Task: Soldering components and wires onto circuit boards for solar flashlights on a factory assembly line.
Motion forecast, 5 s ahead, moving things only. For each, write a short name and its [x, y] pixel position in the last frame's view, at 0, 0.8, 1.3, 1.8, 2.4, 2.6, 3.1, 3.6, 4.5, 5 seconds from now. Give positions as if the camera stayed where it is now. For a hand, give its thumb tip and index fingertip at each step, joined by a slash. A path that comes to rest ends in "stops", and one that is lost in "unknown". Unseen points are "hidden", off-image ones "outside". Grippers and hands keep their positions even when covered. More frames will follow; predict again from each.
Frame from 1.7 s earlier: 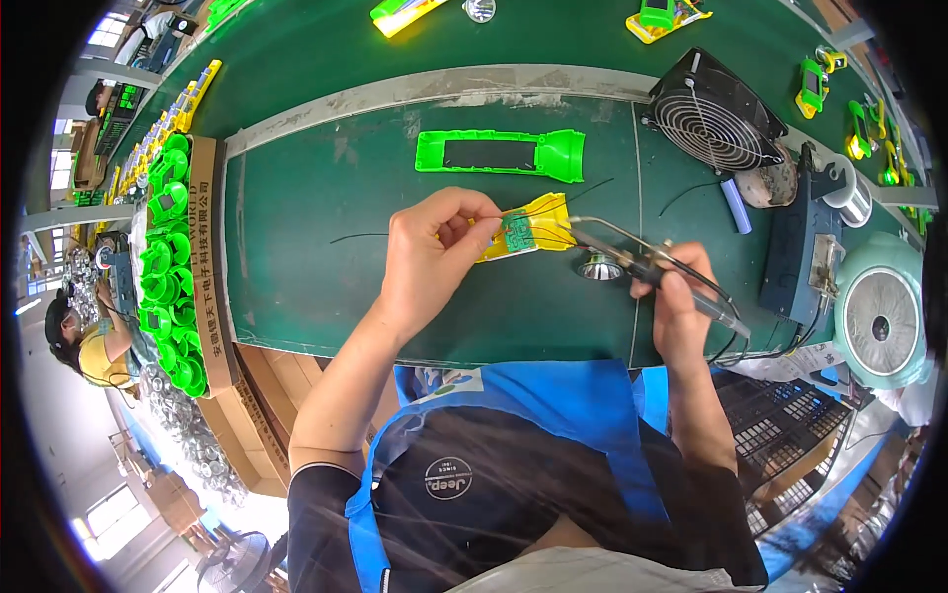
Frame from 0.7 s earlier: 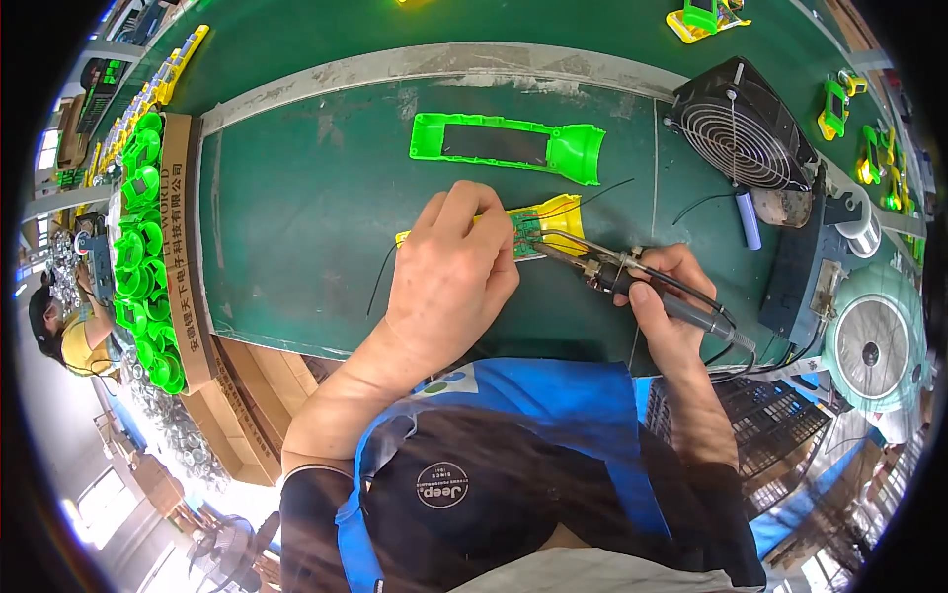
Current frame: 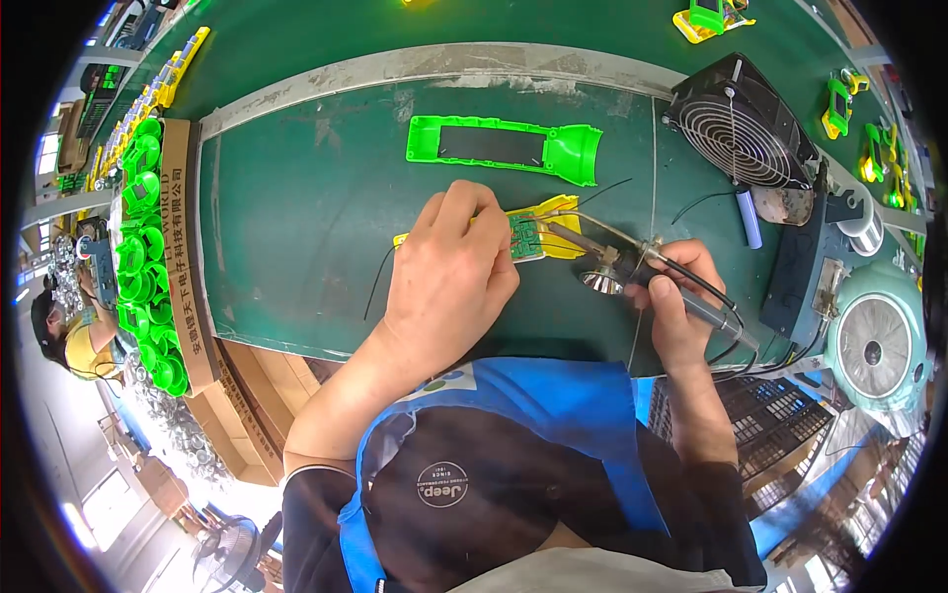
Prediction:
soldering iron with solder feeder: [652, 277] [649, 150] [621, 191] [648, 227] [637, 227] [644, 230] [685, 250] [686, 248] [683, 180] [672, 230]
yellow flashlight half with circuit board: [518, 231] [503, 247] [464, 266] [464, 266] [464, 266] [464, 266] [464, 266] [464, 266] [501, 267] [542, 285]
green flashlight shell with solar panel: [504, 147] [503, 146] [541, 178] [547, 209] [546, 211] [543, 212] [559, 210] [560, 210] [565, 210] [540, 230]
left hand: [493, 247]/[494, 242] [476, 260]/[479, 253] [502, 207]/[502, 204] [497, 203]/[495, 200] [491, 197]/[494, 196] [490, 197]/[494, 196] [489, 196]/[488, 195] [489, 197]/[489, 194] [497, 255]/[509, 247] [529, 240]/[538, 238]
right hand: [647, 276]/[654, 260] [613, 150]/[634, 109] [581, 190]/[598, 154] [634, 212]/[637, 210] [620, 215]/[624, 208] [629, 216]/[632, 210] [687, 240]/[686, 226] [687, 244]/[686, 230] [692, 179]/[684, 157] [683, 228]/[667, 206]

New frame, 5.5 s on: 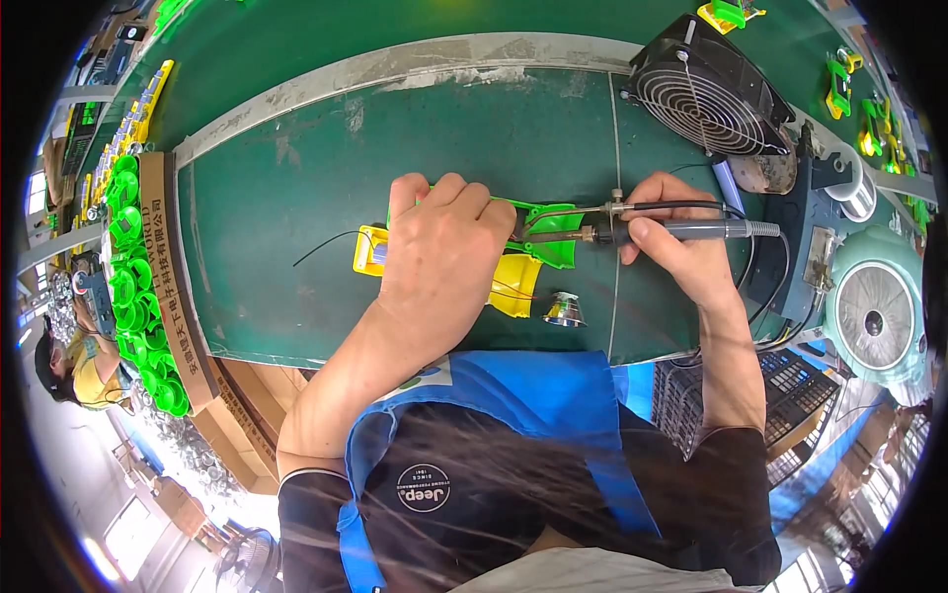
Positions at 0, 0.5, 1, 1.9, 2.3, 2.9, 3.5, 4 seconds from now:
soldering iron with solder feeder: [646, 231] [670, 245] [610, 253] [648, 269] [622, 274] [611, 287] [626, 280] [588, 263]
yellow flashlight half with circuit board: [501, 279] [501, 279] [501, 279] [463, 282] [478, 283] [482, 285] [482, 286] [470, 282]
green flashlight shell with solar panel: [504, 222] [506, 224] [509, 225] [483, 220] [483, 220] [483, 220] [483, 220] [490, 230]
left hand: [485, 231]/[495, 233] [488, 226]/[492, 232] [485, 232]/[490, 233] [421, 285]/[436, 273] [447, 288]/[450, 286] [454, 284]/[451, 286] [448, 281]/[448, 283] [448, 210]/[419, 195]
right hand: [628, 223]/[630, 217] [675, 236]/[667, 225] [595, 267]/[608, 228] [651, 261]/[650, 240] [608, 263]/[609, 253] [591, 279]/[595, 267] [621, 272]/[619, 257] [559, 266]/[579, 233]

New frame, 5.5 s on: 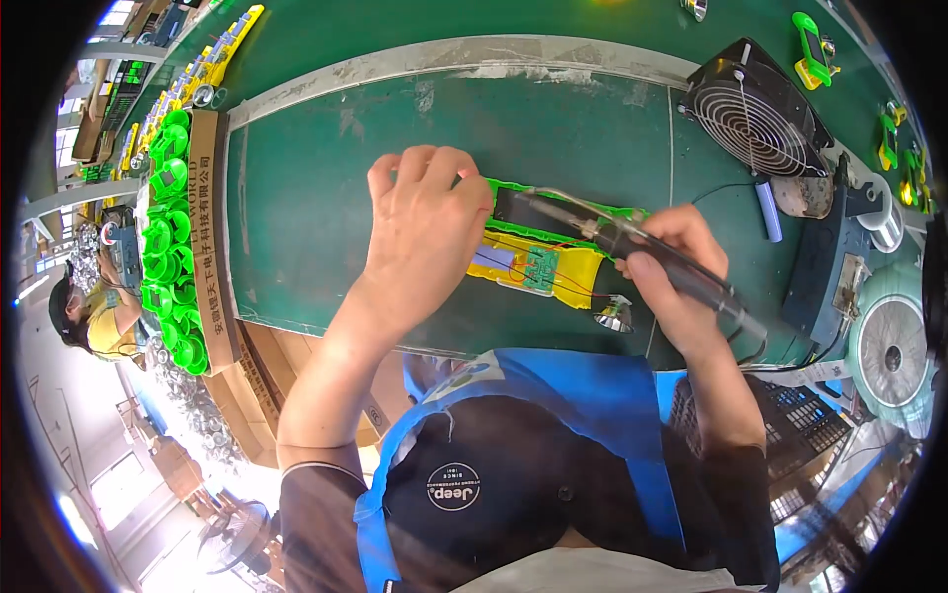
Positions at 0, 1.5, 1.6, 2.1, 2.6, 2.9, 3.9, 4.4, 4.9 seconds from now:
soldering iron with solder feeder: [644, 252] [637, 244] [643, 241] [822, 302] [828, 296] [665, 264] [720, 247] [704, 256] [739, 238]
yellow flashlight half with circuit board: [526, 265] [526, 265] [526, 265] [526, 265] [526, 265] [526, 265] [514, 263] outside outside
green flashlight shell with solar panel: [548, 216] [538, 216] [541, 215] [557, 219] [569, 219] [557, 219] [528, 223] outside outside
left hand: [474, 202]/[476, 200] [463, 207]/[473, 198] [463, 206]/[474, 197] [458, 201]/[467, 196] [482, 191]/[486, 190] [471, 190]/[473, 192] [450, 258]/[449, 217] outside [136, 303]/[121, 261]
right hand: [626, 254]/[641, 234] [615, 235]/[624, 222] [628, 229]/[634, 219] [832, 337]/[843, 315] [826, 296]/[841, 292] [646, 289]/[682, 264] [711, 267]/[735, 239] [700, 264]/[717, 242] [742, 238]/[745, 219]

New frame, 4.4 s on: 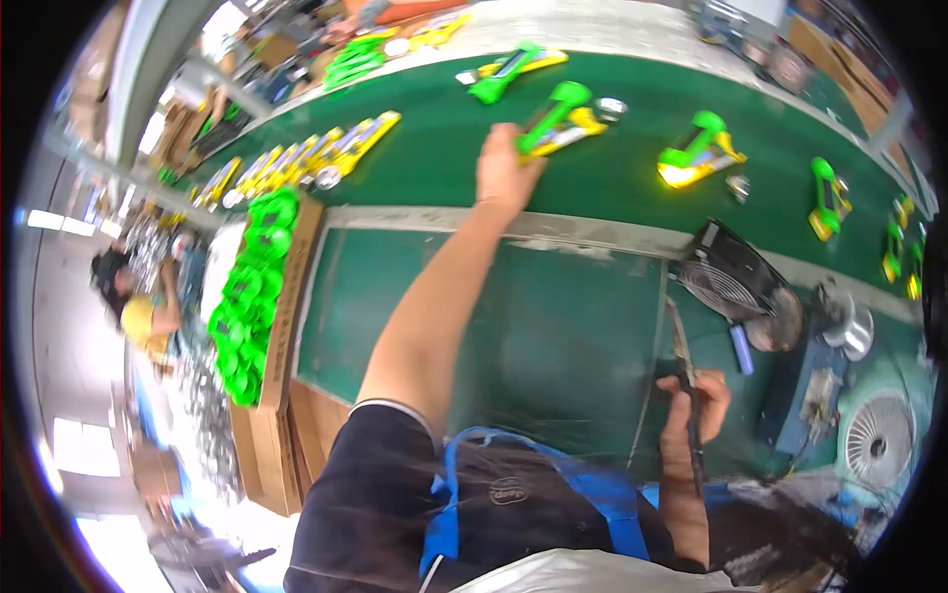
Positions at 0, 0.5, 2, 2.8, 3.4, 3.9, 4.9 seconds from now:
soldering iron with solder feeder: [687, 388] [727, 376] [695, 389] [718, 402] [618, 398] [614, 380] [662, 432]
yellow flashlight half with circuit board: [564, 135] [600, 147] stops
green flashlight shell with solar panel: [552, 116] [594, 121] [594, 121] [594, 121] [594, 121] [594, 121] hidden
bunch of green flashlight shells: hidden [232, 324] [591, 267] [601, 269] [566, 267] stops
green flashlight shell with solar panel: hidden hidden hidden [596, 312] [556, 383] [562, 345] [562, 345]
yellow flashlight half with circuit board: [360, 144] [360, 144] [360, 144] [360, 144] [360, 144] [389, 129] [547, 378]
left hand: [545, 165]/[524, 135] [215, 304]/[218, 265] [595, 337]/[618, 249] [581, 287]/[581, 274] [441, 196]/[428, 162] [397, 146]/[387, 119] [546, 361]/[558, 348]
right hand: [682, 394]/[700, 378] [729, 376]/[733, 360] [686, 412]/[707, 392] [714, 411]/[732, 392] [600, 411]/[623, 382] [602, 409]/[630, 377] [672, 439]/[677, 426]

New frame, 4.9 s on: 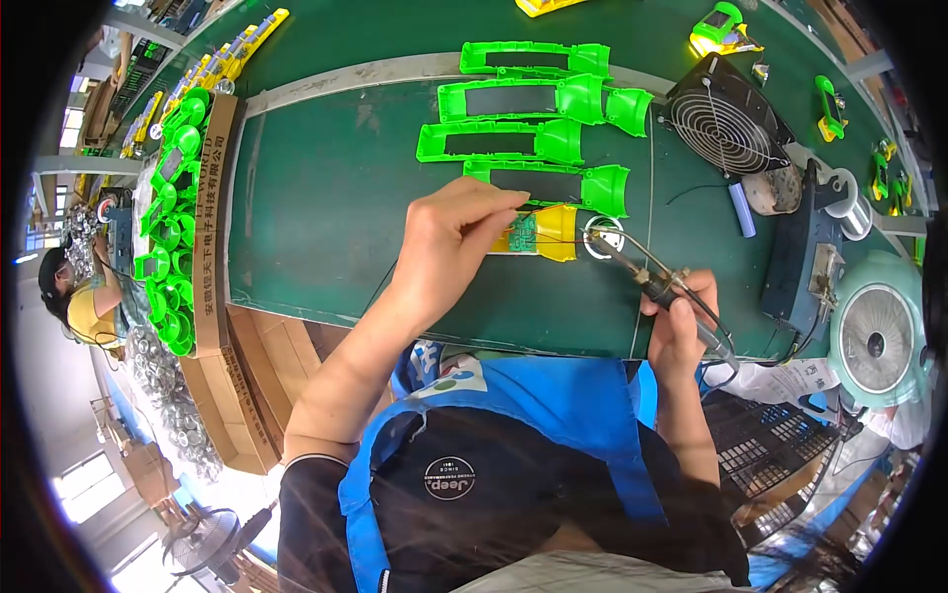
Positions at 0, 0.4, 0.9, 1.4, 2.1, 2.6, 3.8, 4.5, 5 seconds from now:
soldering iron with solder feeder: [662, 294] [628, 284] [619, 289] [623, 283] [628, 280] [621, 285] [648, 209] [640, 229] [628, 231]
green flashlight shell with solar panel: [545, 185] [545, 185] [545, 185] [545, 185] [545, 185] [545, 185] [568, 187] [553, 211] [553, 210]
yellow flashlight half with circuit board: [515, 234] [513, 225] [517, 226] [520, 227] [520, 228] [519, 229] [488, 254] stops
left hand: [508, 217]/[522, 197] [499, 237]/[502, 230] [498, 233]/[498, 229] [498, 233]/[499, 227] [498, 235]/[498, 229] [498, 236]/[499, 231] [550, 193]/[545, 175] [502, 203]/[501, 199] [500, 201]/[497, 201]
right hand: [678, 299]/[677, 286] [625, 278]/[632, 272] [614, 281]/[623, 275] [618, 287]/[631, 275] [625, 280]/[636, 269] [614, 284]/[627, 272] [622, 210]/[648, 179] [635, 215]/[636, 215] [615, 217]/[619, 214]

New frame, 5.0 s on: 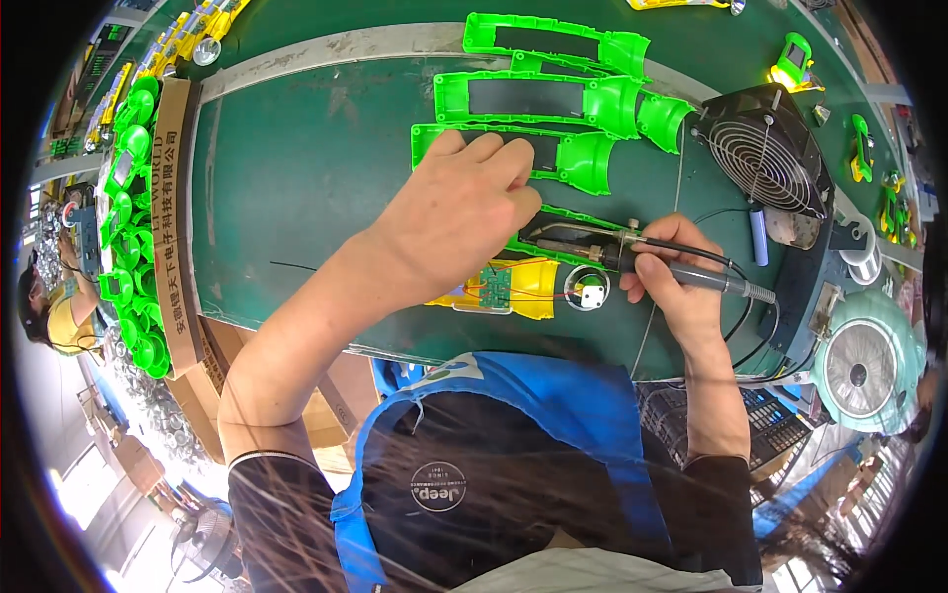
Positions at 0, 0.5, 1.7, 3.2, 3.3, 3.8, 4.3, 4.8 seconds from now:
soldering iron with solder feeder: [649, 265] [683, 271] [695, 235] [691, 292] [716, 299] [665, 305] [693, 303] [699, 294]
green flashlight shell with solar panel: [570, 239] [576, 243] [591, 243] [585, 261] [588, 263] [586, 261] [587, 261] [562, 244]
yellow flashlight half with circuit board: [486, 286] [486, 286] [493, 293] [567, 309] stops
left hand: [506, 218]/[503, 220] [504, 219]/[501, 221] [543, 291]/[558, 283] [553, 251]/[553, 254] [554, 253]/[553, 256] [554, 251]/[553, 251] [553, 249]/[548, 251] [533, 306]/[541, 294]
right hand: [637, 251]/[639, 243] [688, 264]/[679, 249] [710, 241]/[699, 208] [685, 282]/[686, 272] [722, 291]/[707, 274] [658, 337]/[677, 289] [717, 321]/[701, 284] [720, 314]/[710, 280]

